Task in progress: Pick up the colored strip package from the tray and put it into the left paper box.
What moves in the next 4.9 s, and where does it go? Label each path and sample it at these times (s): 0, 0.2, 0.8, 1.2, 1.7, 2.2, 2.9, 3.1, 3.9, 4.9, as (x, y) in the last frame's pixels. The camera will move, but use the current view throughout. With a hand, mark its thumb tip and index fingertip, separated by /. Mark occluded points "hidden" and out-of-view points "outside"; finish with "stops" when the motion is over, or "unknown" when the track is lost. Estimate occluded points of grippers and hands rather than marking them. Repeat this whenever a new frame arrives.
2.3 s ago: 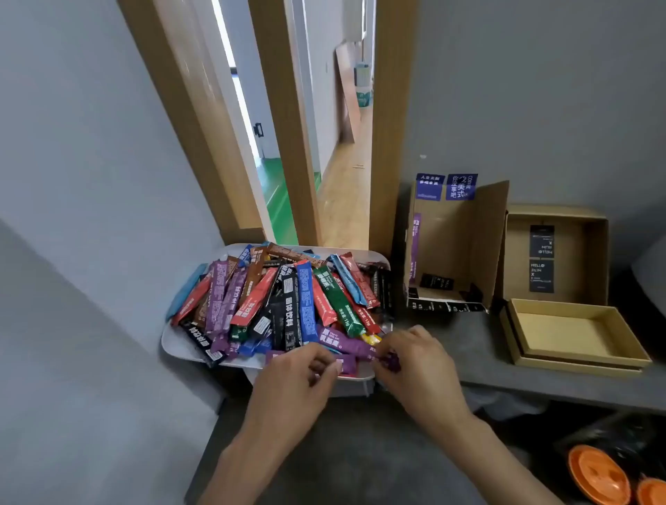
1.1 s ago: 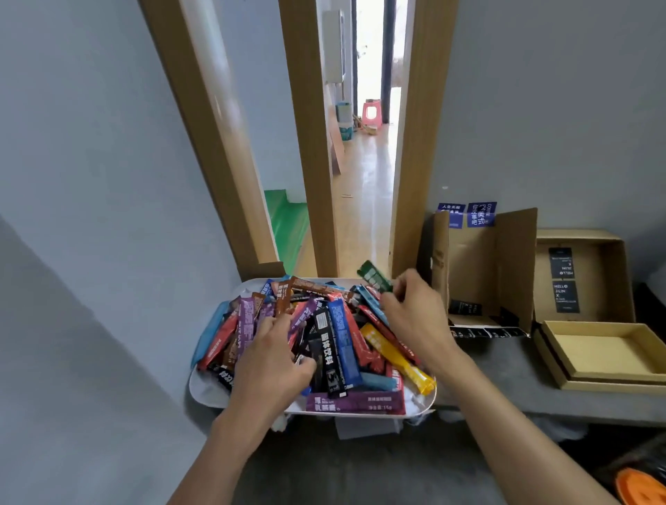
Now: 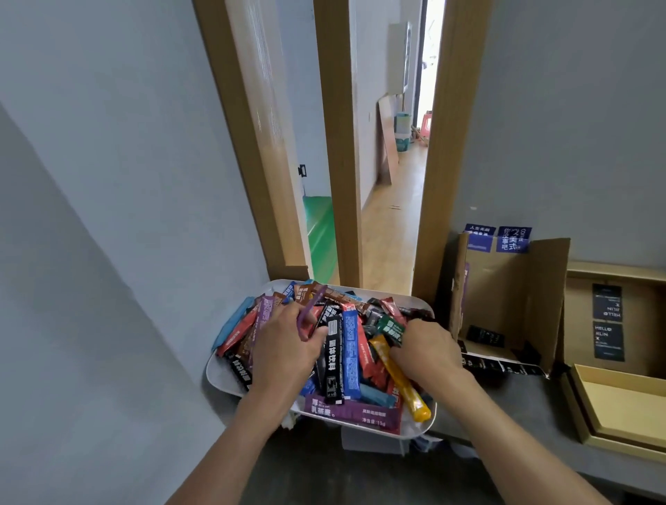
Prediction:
purple strip packet: (309, 310) (343, 327) (353, 325) (355, 323) (276, 280) (302, 295) (300, 280) (295, 271) (297, 265) (445, 271)
green strip packet: (389, 328) (397, 309) (388, 341) (400, 328) (380, 302) (400, 278) (366, 282) (356, 291) (392, 248) (561, 323)
yellow strip packet: (401, 379) (401, 379) (415, 410) (402, 370) (392, 366) (408, 347) (390, 344) (376, 348) (379, 320) (568, 411)
dark blue strip packet: (351, 353) (351, 353) (352, 344) (355, 338) (284, 310) (308, 310) (305, 292) (302, 282) (303, 290) (458, 296)
light blue strip packet: (389, 299) (389, 295) (377, 333) (393, 323) (368, 302) (389, 276) (355, 283) (347, 289) (382, 242) (545, 315)
red strip packet: (364, 349) (364, 349) (364, 346) (364, 345) (363, 343) (385, 298) hidden hidden (366, 269) (543, 350)
red strip packet with white lettering: hidden hidden hidden hidden hidden hidden hidden hidden (368, 291) (547, 361)
black strip packet: (333, 354) (333, 354) (333, 354) (333, 354) (333, 354) (333, 354) (333, 354) (324, 321) (318, 316) (582, 329)
brown strip packet: hidden hidden hidden hidden hidden hidden hidden hidden (295, 335) (398, 335)
coral red strip packet: (304, 331) (304, 331) (304, 331) (304, 331) (304, 331) (304, 331) hidden hidden (297, 264) (533, 320)
left hand: (330, 326)/(316, 324) (367, 345)/(332, 330) (362, 343)/(339, 320) (363, 344)/(343, 326) (283, 288)/(277, 295) (307, 332)/(291, 313) (318, 311)/(293, 298) (310, 300)/(291, 292) (332, 302)/(317, 297) (507, 303)/(473, 303)
right hand: (396, 343)/(409, 344) (389, 320)/(402, 330) (377, 370)/(401, 354) (384, 348)/(400, 353) (349, 332)/(377, 332) (376, 306)/(393, 301) (350, 320)/(369, 314) (323, 318)/(352, 319) (342, 275)/(365, 272) (509, 362)/(518, 337)

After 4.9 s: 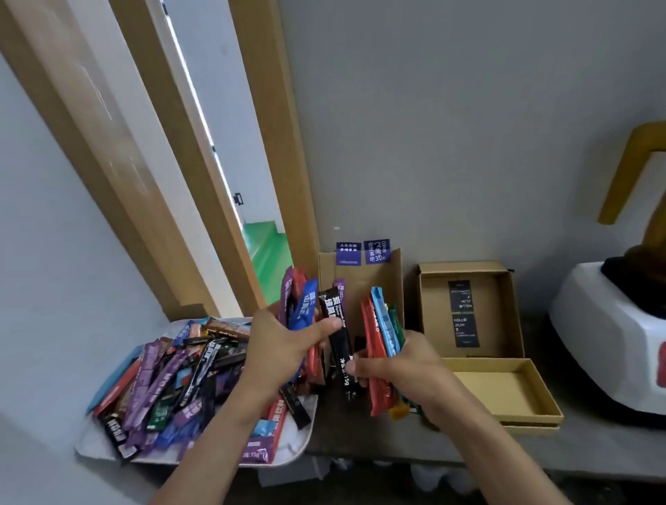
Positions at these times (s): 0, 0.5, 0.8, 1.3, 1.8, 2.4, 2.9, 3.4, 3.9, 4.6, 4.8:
purple strip packet: (285, 297) (286, 288) (287, 283) (289, 275) (274, 272) (280, 270) (289, 266) (269, 277) (279, 271) (286, 275) (265, 272)
green strip packet: (396, 327) (360, 285) (358, 295) (371, 292) (357, 289) (346, 303) (371, 310) (347, 297) (356, 293) (359, 304) (348, 289)
yellow strip packet: (399, 408) hidden hidden hidden hidden hidden (350, 307) (344, 311) (339, 314) (335, 312) (334, 291)
dark blue strip packet: (304, 318) (279, 319) (279, 311) (301, 298) (290, 290) (297, 289) (305, 280) (286, 287) (295, 284) (302, 286) (283, 284)
light blue strip packet: (384, 322) (349, 274) (343, 287) (343, 277) (341, 277) (324, 289) (344, 291) (333, 287) (328, 278) (333, 288) (336, 265)
red strip packet: (374, 356) (336, 320) (317, 301) (289, 273) (316, 278) (319, 259) stops
red strip packet with white lettering: (384, 364) (374, 340) (369, 326) (361, 305) (352, 313) (343, 321) (344, 315) (343, 303) (344, 295) (346, 281) hidden
black strip packet: (338, 342) (340, 296) (344, 311) hidden hidden (377, 284) stops
brown strip packet: (257, 364) (308, 355) (301, 349) (311, 349) (307, 337) hidden hidden (299, 338) (301, 334) (303, 330) (303, 328)
coral red strip packet: (310, 338) (294, 318) (283, 313) hidden hidden (292, 307) (292, 309) (291, 311) (290, 313) (285, 309) (284, 308)
left hand: (339, 318)/(317, 321) (304, 297)/(297, 305) (301, 292)/(295, 293) (336, 298)/(325, 292) (319, 283)/(306, 286) (329, 285)/(317, 284) (329, 281)/(318, 276) (310, 287)/(299, 288) (326, 286)/(316, 280) (325, 287)/(317, 282) (307, 278)/(297, 281)
right hand: (346, 373)/(366, 346) (345, 313)/(364, 295) (351, 323)/(366, 310) (330, 337)/(359, 297) (339, 311)/(362, 292) (333, 330)/(353, 305) (344, 329)/(357, 317) (351, 320)/(362, 309) (334, 311)/(342, 304) (342, 320)/(349, 306) (348, 307)/(355, 298)

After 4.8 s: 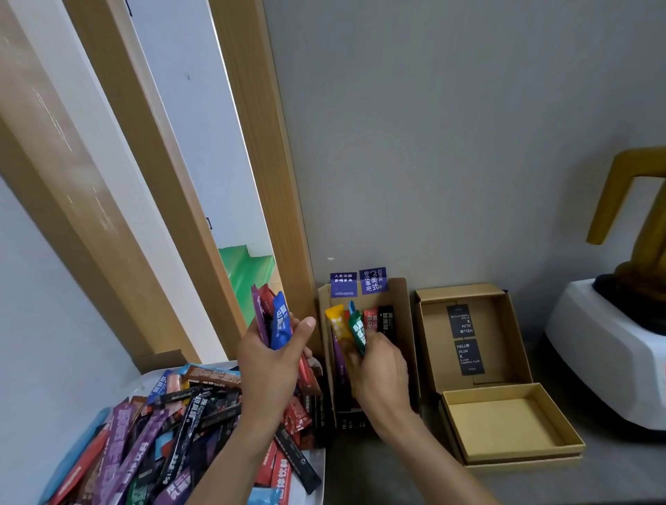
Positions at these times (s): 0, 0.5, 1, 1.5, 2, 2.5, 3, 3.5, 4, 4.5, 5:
purple strip packet: (260, 317) (268, 311) (273, 301) (256, 318) (286, 307) (269, 311) (267, 300) (278, 304) (257, 303) (269, 312) (276, 315)
green strip packet: (358, 331) (370, 340) (377, 353) (352, 340) (379, 373) (361, 322) (382, 330) stops
yellow strip packet: (341, 333) (344, 352) stops
dark blue strip packet: (281, 328) (287, 328) (292, 314) (275, 332) (302, 325) (283, 339) (280, 346) (289, 334) (274, 335) (283, 345) (294, 342)
light blue strip packet: (353, 310) (346, 356) (357, 356) (362, 328) stops
brown strip packet: (308, 378) (303, 382) (297, 385) (291, 389) (300, 388) (310, 386) (317, 363) (341, 361) (347, 339) (356, 329) (356, 329)
coral red strip packet: (304, 370) (300, 367) hidden hidden hidden (299, 355) (295, 346) (305, 340) (291, 337) (306, 350) (325, 354)
left hand: (308, 319)/(296, 323) (320, 325)/(312, 318) (320, 313)/(310, 314) (310, 332)/(298, 329) (334, 332)/(323, 327) (310, 322)/(296, 319) (311, 328)/(305, 330) (324, 323)/(316, 323) (298, 312)/(293, 324) (302, 324)/(298, 322) (325, 330)/(309, 324)
right hand: (350, 345)/(355, 333) (337, 366)/(351, 360) (355, 353)/(358, 355) (333, 352)/(346, 334) (359, 351)/(339, 371) (356, 355)/(364, 327) (366, 367)/(366, 335) (351, 378)/(340, 379) (348, 366)/(356, 340) (344, 351)/(347, 349) (337, 378)/(333, 370)

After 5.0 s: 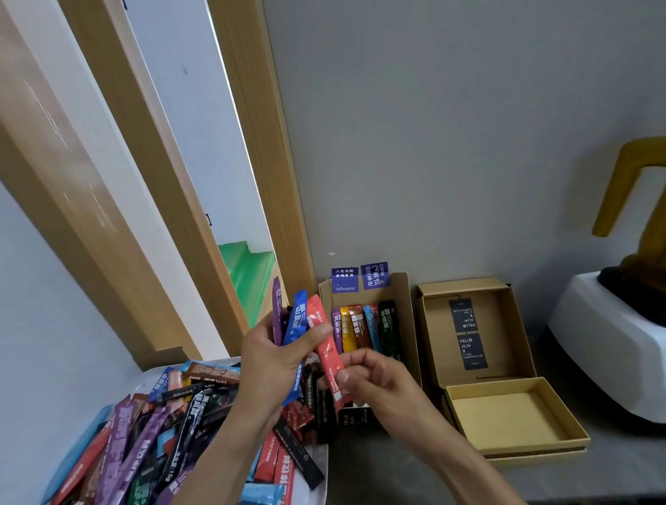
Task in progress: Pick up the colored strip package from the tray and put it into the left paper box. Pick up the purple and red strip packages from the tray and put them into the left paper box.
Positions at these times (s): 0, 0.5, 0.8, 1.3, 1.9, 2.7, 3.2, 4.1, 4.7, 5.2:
purple strip packet: (277, 311) (290, 323) (276, 323) (282, 321) (280, 341) (301, 322) (294, 306) (346, 330) (362, 333) (390, 327)
dark blue strip packet: (296, 338) (300, 359) (294, 360) (318, 353) (341, 351) (342, 359) stops
coral red strip packet: (327, 351) (372, 335) (354, 335) stops
black strip packet with white lettering: hidden hidden hidden hidden (293, 362) (339, 339) (358, 335) (366, 347) stops
left hand: (326, 326)/(311, 320) (335, 346)/(329, 349) (298, 317)/(304, 352) (318, 322)/(321, 325) (291, 335)/(291, 326) (310, 318)/(316, 298) (319, 303)/(318, 299) (329, 323)/(333, 305) (313, 335)/(311, 333) (252, 372)/(247, 372)
right hand: (339, 375)/(335, 366) (375, 334)/(372, 322) (349, 334)/(354, 310) (333, 366)/(341, 362) (344, 358)/(349, 352) (345, 389)/(370, 382) (353, 369)/(364, 369) (344, 379)/(361, 382) (372, 365)/(383, 340) (380, 361)/(385, 358)

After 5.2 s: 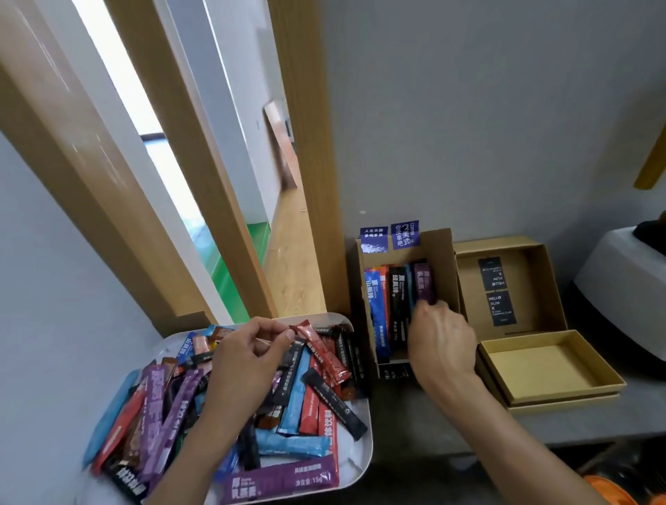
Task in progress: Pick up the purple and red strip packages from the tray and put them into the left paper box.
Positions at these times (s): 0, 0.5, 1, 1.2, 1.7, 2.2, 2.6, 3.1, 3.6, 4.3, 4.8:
dark red strip packet: (323, 352) (296, 336) (267, 307) (237, 316) (240, 303) (242, 291) (244, 308) (273, 303) (271, 319) (276, 314) (401, 319)
black strip packet: hidden hidden hidden hidden hidden hidden (233, 314) (261, 312) (265, 326) (257, 315) (389, 304)
brown strip packet with white lettering: (243, 338) (243, 338) (243, 338) (243, 338) (243, 338) (243, 338) (229, 330) (256, 330) (260, 330) (250, 315) (380, 304)
light blue strip packet: hidden hidden hidden hidden hidden hidden (126, 415) (126, 415) (126, 415) (152, 387) (360, 332)
bunch of purple and red strip packets: (153, 416) (146, 422) (139, 428) (139, 423) (152, 402) (118, 378) (133, 385) (135, 350) (132, 362) (159, 345) (270, 295)
left hand: (292, 332)/(288, 332) (227, 346)/(225, 345) (169, 386)/(157, 376) (171, 401)/(140, 397) (174, 406)/(156, 397) (133, 386)/(119, 389) (142, 399)/(131, 412) (156, 349)/(147, 358) (173, 360)/(169, 355) (206, 338)/(201, 341) (308, 292)/(296, 296)
right hand: (418, 319)/(421, 316) (309, 343)/(305, 332) (267, 324)/(276, 324) (226, 344)/(247, 340) (205, 378)/(231, 376) (228, 310)/(249, 314) (235, 340)/(250, 325) (259, 341)/(276, 328) (269, 346)/(281, 335) (242, 352)/(269, 352) (365, 327)/(373, 321)

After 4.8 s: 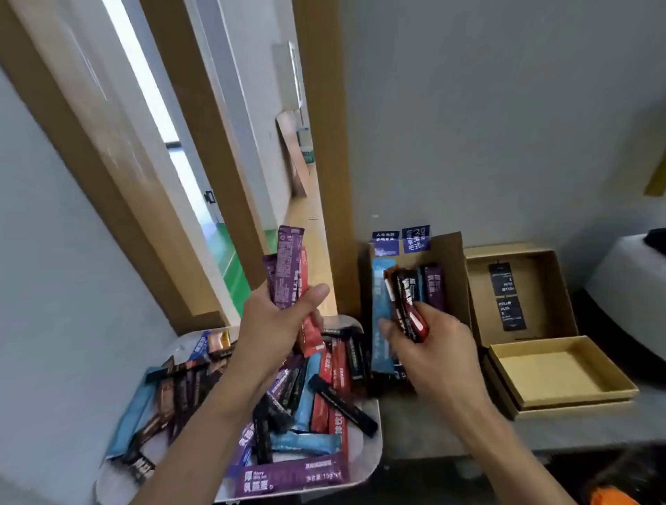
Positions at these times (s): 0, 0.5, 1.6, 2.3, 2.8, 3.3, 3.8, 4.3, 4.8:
dark red strip packet: (414, 318) (412, 298) (452, 314) (413, 298) (430, 306) (439, 318) (427, 307) (411, 300) (441, 339)
black strip packet: (403, 302) (434, 291) (508, 298) (481, 288) (465, 282) (485, 285) (443, 291) (445, 307) (445, 307)
brown strip packet with white lettering: (393, 302) hidden (419, 313) (410, 282) (439, 279) stops
light blue strip packet: (383, 314) (408, 305) (421, 279) stops
bunch of purple and red strip packets: (290, 288) (331, 294) (362, 266) (342, 274) (350, 270) (368, 269) (341, 266) (361, 275) (383, 278)
left hand: (325, 289)/(313, 293) (364, 294)/(348, 295) (394, 269)/(374, 270) (370, 265)/(356, 272) (384, 272)/(370, 269) (401, 281)/(382, 276) (374, 266)/(355, 268) (396, 285)/(380, 282) (418, 300)/(407, 275)
right hand: (380, 323)/(386, 319) (404, 316)/(421, 296) (419, 324)/(413, 313) (416, 313)/(433, 298) (398, 313)/(416, 299) (400, 335)/(421, 320) (399, 315)/(408, 315) (398, 329)/(410, 298) (430, 341)/(405, 320)

